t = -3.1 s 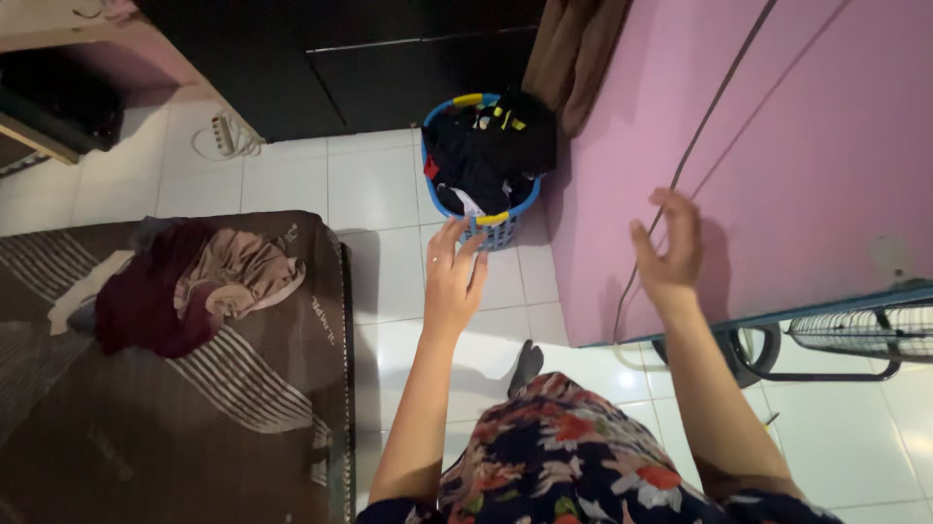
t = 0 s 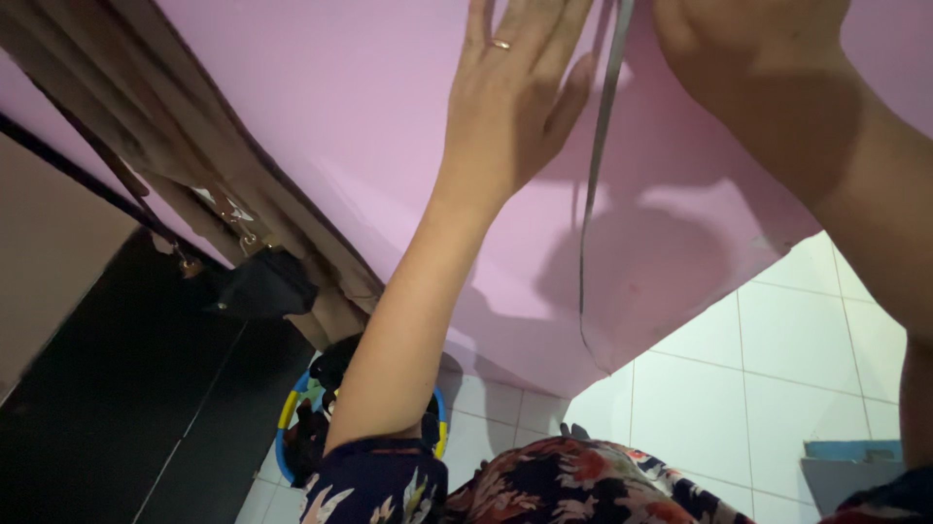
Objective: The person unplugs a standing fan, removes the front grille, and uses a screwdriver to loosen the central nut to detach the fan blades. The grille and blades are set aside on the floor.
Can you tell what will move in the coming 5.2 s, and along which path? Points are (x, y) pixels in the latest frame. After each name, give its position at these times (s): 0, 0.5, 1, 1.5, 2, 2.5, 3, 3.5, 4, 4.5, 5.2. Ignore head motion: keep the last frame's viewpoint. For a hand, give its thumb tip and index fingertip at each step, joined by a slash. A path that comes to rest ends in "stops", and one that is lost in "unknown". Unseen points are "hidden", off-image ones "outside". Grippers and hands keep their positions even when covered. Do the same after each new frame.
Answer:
left hand: (591, 56)/outside (618, 277)/(596, 228) (549, 283)/(549, 242) (533, 332)/(542, 313) (533, 428)/(536, 413) (535, 471)/(535, 458) (530, 479)/(530, 468) (533, 479)/(533, 469) (519, 471)/(519, 463) (531, 475)/(532, 466) (532, 493)/(533, 484)

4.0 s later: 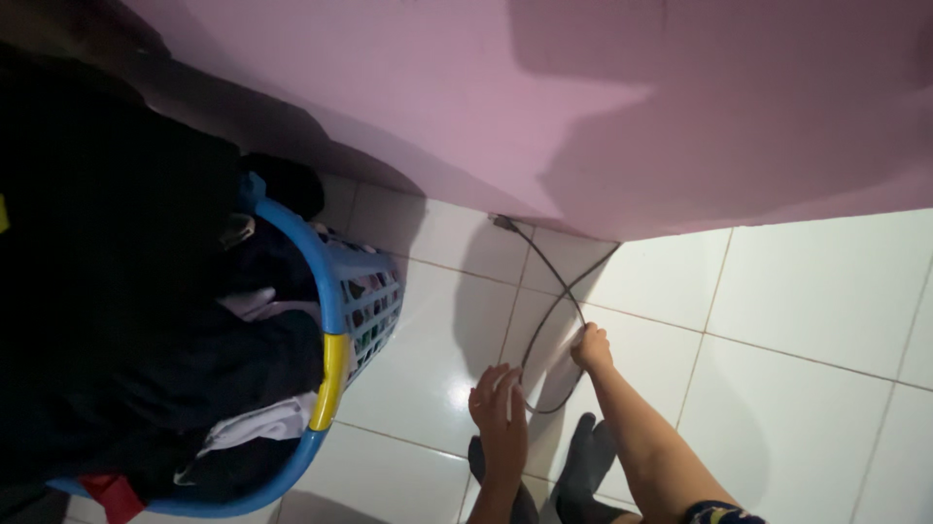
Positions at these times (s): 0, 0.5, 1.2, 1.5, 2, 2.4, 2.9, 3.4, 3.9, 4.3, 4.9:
grey power cord with plug: (577, 314) (577, 320) (574, 330) (573, 369) (691, 467) outside outside outside hidden hidden hidden
left hand: (518, 390)/(519, 372) (543, 398)/(544, 381) (543, 432)/(545, 415) (588, 482)/(591, 461) outside outside outside unknown
right hand: (575, 342)/(586, 324) (582, 337)/(585, 330) (568, 342)/(563, 334) (570, 382)/(557, 378) (672, 493)/(631, 486) outside outside outside unknown

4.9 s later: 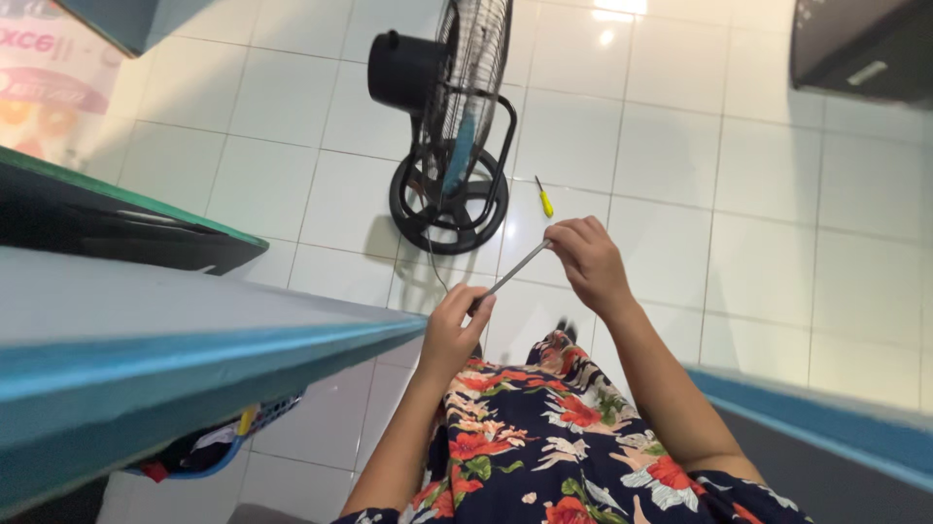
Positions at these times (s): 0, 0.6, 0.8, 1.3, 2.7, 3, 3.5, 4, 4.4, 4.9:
grey power cord with plug: (503, 281) (553, 135) (547, 95) outside outside outside (432, 37) (434, 57) (432, 60) (433, 40)
left hand: (492, 300)/(488, 295) (486, 223)/(475, 229) (468, 214)/(457, 219) (402, 132)/(394, 142) (413, 13)/(403, 11) (418, 23)/(411, 24) (421, 70)/(421, 56) (428, 79)/(424, 67) (423, 77)/(422, 68) (433, 57)/(429, 58)
right hand: (550, 244)/(548, 233) (641, 45)/(638, 38) outside outside outside outside (456, 9)/(454, 12) (460, 30)/(459, 36) (459, 32)/(459, 42) (458, 12)/(455, 26)

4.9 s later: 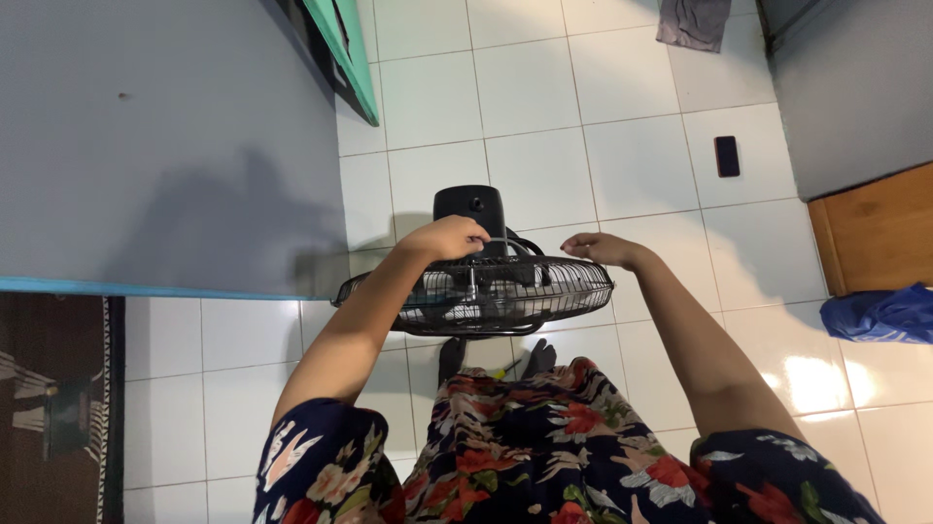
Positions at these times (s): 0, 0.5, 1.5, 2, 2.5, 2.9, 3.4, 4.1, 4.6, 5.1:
grey power cord with plug: (503, 240) (470, 239) stops
left hand: (481, 246)/(487, 241) (532, 268)/(535, 252) (534, 318)/(540, 298) (532, 323)/(538, 298) (561, 319)/(560, 295) (590, 308)/(587, 289) (605, 299)/(593, 296) (582, 303)/(596, 286) (579, 306)/(594, 294) (571, 309)/(580, 299)
right hand: (568, 251)/(563, 250) (597, 254)/(587, 250) (574, 303)/(572, 294) (607, 297)/(601, 283) (617, 300)/(618, 278) (606, 307)/(606, 283) (600, 314)/(605, 289) (605, 313)/(588, 299) (606, 314)/(598, 308) (610, 309)/(606, 310)

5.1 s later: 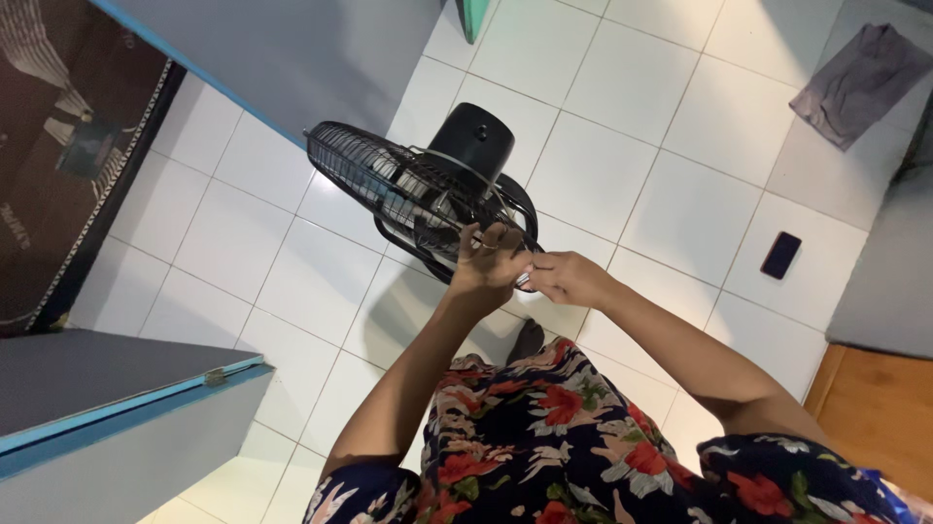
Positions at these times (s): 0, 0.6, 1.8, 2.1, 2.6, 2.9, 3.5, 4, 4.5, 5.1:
black standing fan with blue blades: (434, 198) (434, 200) (395, 196) (389, 187) (378, 186) (372, 187) (368, 184) (353, 167) (361, 160) (397, 181)
left hand: (501, 268)/(514, 264) (517, 260)/(525, 251) (416, 215)/(421, 199) (400, 204)/(406, 187) (368, 195)/(386, 179) (364, 192)/(378, 176) (346, 172)/(354, 157) (310, 147)/(317, 134) (298, 132)/(306, 125) (326, 158)/(332, 146)
right hand: (534, 288)/(531, 286) (538, 282)/(543, 271) (451, 226)/(455, 222) (429, 213)/(430, 204) (408, 205)/(410, 195) (403, 207)/(402, 195) (398, 199)/(395, 183) (341, 166)/(335, 153) (304, 146)/(302, 134) (304, 147)/(306, 131)

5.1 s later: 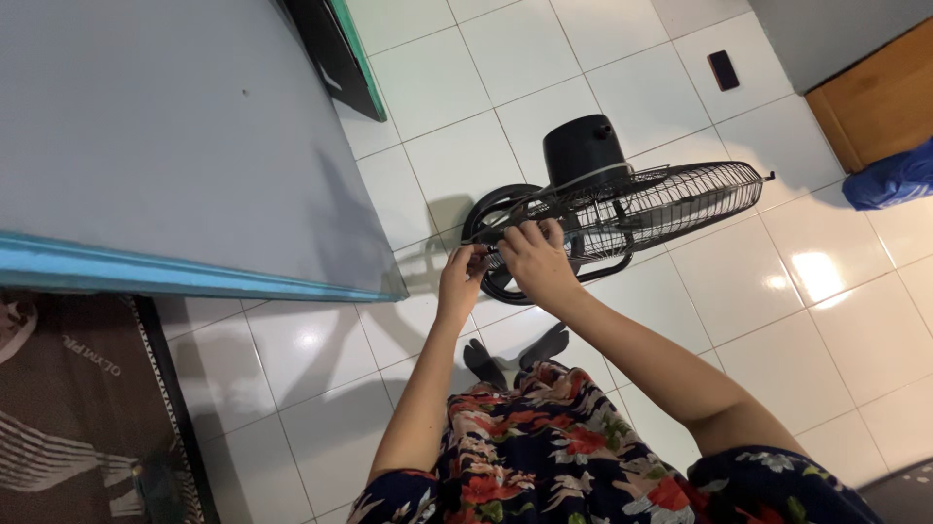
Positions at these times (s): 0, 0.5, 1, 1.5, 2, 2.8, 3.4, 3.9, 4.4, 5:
black standing fan with blue blades: (601, 214) (600, 214) (601, 213) (601, 214) (604, 212) (610, 213) (612, 215) (626, 215) (653, 215) (646, 213)
left hand: (487, 263)/(483, 251) (486, 262)/(486, 249) (488, 268)/(488, 257) (486, 266)/(485, 253) (484, 266)/(483, 250) (490, 265)/(483, 256) (491, 263)/(489, 252) (518, 269)/(508, 250) (608, 250)/(591, 226) (678, 234)/(665, 204)
right hand: (514, 256)/(505, 243) (489, 255)/(486, 248) (495, 266)/(486, 261) (495, 267)/(486, 273) (490, 267)/(489, 266) (527, 251)/(527, 248) (583, 239)/(586, 230) (669, 215)/(673, 198) (744, 200)/(749, 171) (769, 187)/(759, 166)

